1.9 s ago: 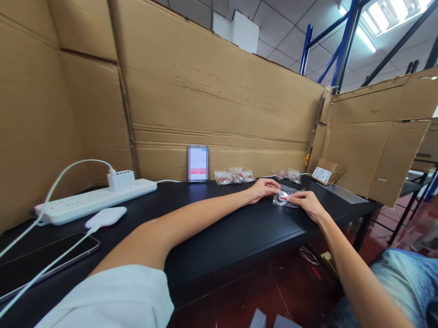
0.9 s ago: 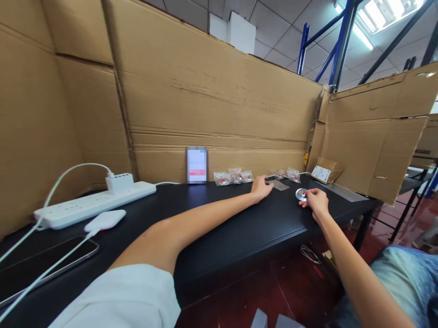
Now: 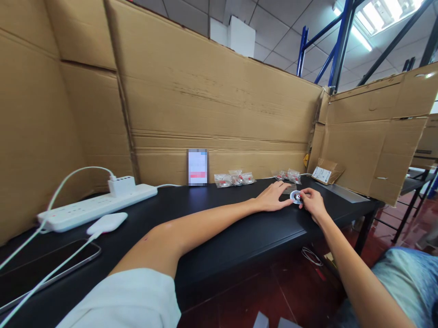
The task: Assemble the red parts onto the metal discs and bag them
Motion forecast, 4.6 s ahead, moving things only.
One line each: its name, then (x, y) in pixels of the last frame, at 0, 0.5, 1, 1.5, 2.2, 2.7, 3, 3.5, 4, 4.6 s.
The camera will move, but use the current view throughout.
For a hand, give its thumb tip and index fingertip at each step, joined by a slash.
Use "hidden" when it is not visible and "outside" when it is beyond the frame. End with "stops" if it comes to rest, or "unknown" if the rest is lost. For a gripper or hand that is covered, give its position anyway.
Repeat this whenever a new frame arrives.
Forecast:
shiny metal disc: (296, 197) (291, 196) (298, 198) (291, 200) (287, 201) stops
red and black part: (298, 197) (289, 200) (288, 204) (289, 200) (293, 199) (294, 198) (297, 197) (292, 191) stops
left hand: (293, 202)/(294, 187) (291, 202)/(293, 197) (284, 200)/(290, 204) (289, 202)/(290, 202) (281, 185)/(282, 191) (276, 194)/(276, 198) (282, 193)/(283, 194) (285, 189)/(286, 191) (288, 192)/(287, 195) (287, 192)/(286, 195)
right hand: (299, 192)/(298, 194) (291, 193)/(296, 196) (303, 197)/(302, 196) (293, 197)/(292, 199) (291, 201)/(290, 199) (294, 200)/(291, 199) (296, 198)/(298, 199) (295, 193)/(293, 188) (292, 194)/(291, 195) (294, 193)/(295, 196)

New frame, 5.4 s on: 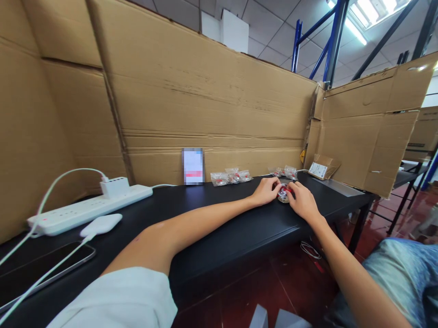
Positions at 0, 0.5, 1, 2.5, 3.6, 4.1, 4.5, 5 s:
red and black part: (286, 190) (287, 188) (290, 189) (275, 193) (274, 194) (276, 193) (278, 193) (280, 191)
left hand: (282, 185)/(281, 189) (283, 184)/(284, 186) (287, 183)/(291, 183) (273, 187)/(276, 190) (266, 189)/(271, 190) (275, 190)/(278, 190) (275, 192)/(276, 193) (278, 182)/(279, 186)

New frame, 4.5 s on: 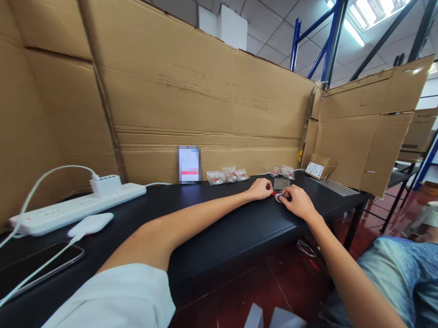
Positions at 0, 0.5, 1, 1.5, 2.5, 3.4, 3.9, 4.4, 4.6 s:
shiny metal disc: (280, 198) (280, 199) (280, 199) (282, 200) (283, 189) stops
red and black part: (275, 192) (277, 190) (290, 188) (289, 190) (286, 190) stops
left hand: (272, 191)/(273, 192) (275, 182)/(276, 186) (280, 181)/(282, 188) (281, 196)/(282, 195) (287, 188)/(288, 190) (285, 187)/(288, 192) (289, 192)/(290, 193) (290, 191)/(287, 192) (288, 190)/(284, 191)
right hand: (282, 197)/(284, 196) (283, 195)/(284, 194) (290, 187)/(292, 191) (287, 191)/(287, 193) (291, 189)/(286, 190) (290, 190)/(288, 192) (291, 190)/(288, 193) (289, 191)/(286, 193) (284, 189)/(284, 193)

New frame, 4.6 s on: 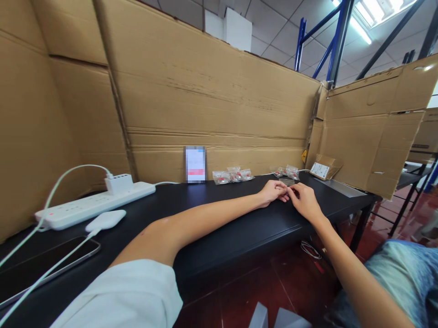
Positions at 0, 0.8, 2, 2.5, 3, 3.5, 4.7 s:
shiny metal disc: (287, 192) (287, 190) (291, 187) (287, 187) (275, 184) (273, 188) (287, 194)
red and black part: (290, 191) (289, 190) (293, 187) (291, 190) (278, 193) (285, 196) (294, 187)
left hand: (293, 190)/(288, 191) (292, 193)/(288, 191) (288, 184)/(287, 186) (289, 188)/(287, 189) (273, 180)/(274, 184) (272, 185)/(271, 188) (286, 195)/(284, 191)
right hand: (289, 189)/(288, 193) (287, 192)/(287, 190) (288, 188)/(289, 182) (288, 191)/(287, 182) (283, 197)/(280, 192) (284, 198)/(285, 198) (296, 188)/(294, 186)

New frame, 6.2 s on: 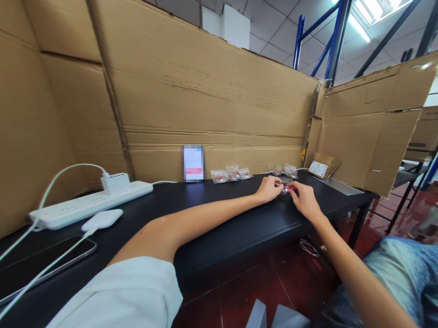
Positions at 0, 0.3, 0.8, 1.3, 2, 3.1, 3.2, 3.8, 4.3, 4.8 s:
shiny metal disc: (285, 189) (287, 189) (288, 190) (288, 190) (289, 189) (287, 189) (288, 190) (294, 190) (284, 191) (287, 192)
left hand: (282, 186)/(285, 187) (287, 187)/(289, 190) (288, 186)/(290, 191) (289, 188)/(292, 193) (293, 191)/(292, 190) (289, 193)/(290, 190) (289, 192)/(289, 190) (281, 190)/(279, 186) (286, 190)/(285, 188) (289, 189)/(291, 188)
right hand: (291, 190)/(286, 188) (293, 188)/(290, 190) (294, 188)/(292, 190) (294, 189)/(292, 192) (293, 190)/(291, 193) (287, 191)/(286, 188) (290, 190)/(287, 188) (293, 188)/(295, 189) (297, 186)/(297, 187) (291, 193)/(289, 188)

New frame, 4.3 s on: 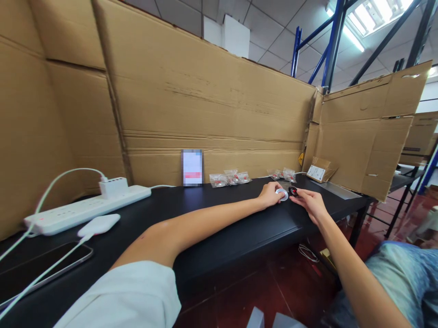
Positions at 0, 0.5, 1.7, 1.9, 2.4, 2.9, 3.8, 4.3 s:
shiny metal disc: (283, 195) (286, 196) (289, 195) (289, 197) (290, 196) (289, 196) (293, 194) (295, 196)
left hand: (285, 194)/(284, 192) (288, 193)/(289, 192) (294, 193)/(295, 190) (294, 194)/(295, 189) (296, 193)/(297, 190) (293, 194)/(295, 189) (297, 194)/(299, 191) (296, 195)/(302, 192)
right hand: (295, 190)/(295, 191) (289, 197)/(288, 192) (292, 194)/(291, 196) (291, 195)/(292, 196) (295, 194)/(294, 196) stops

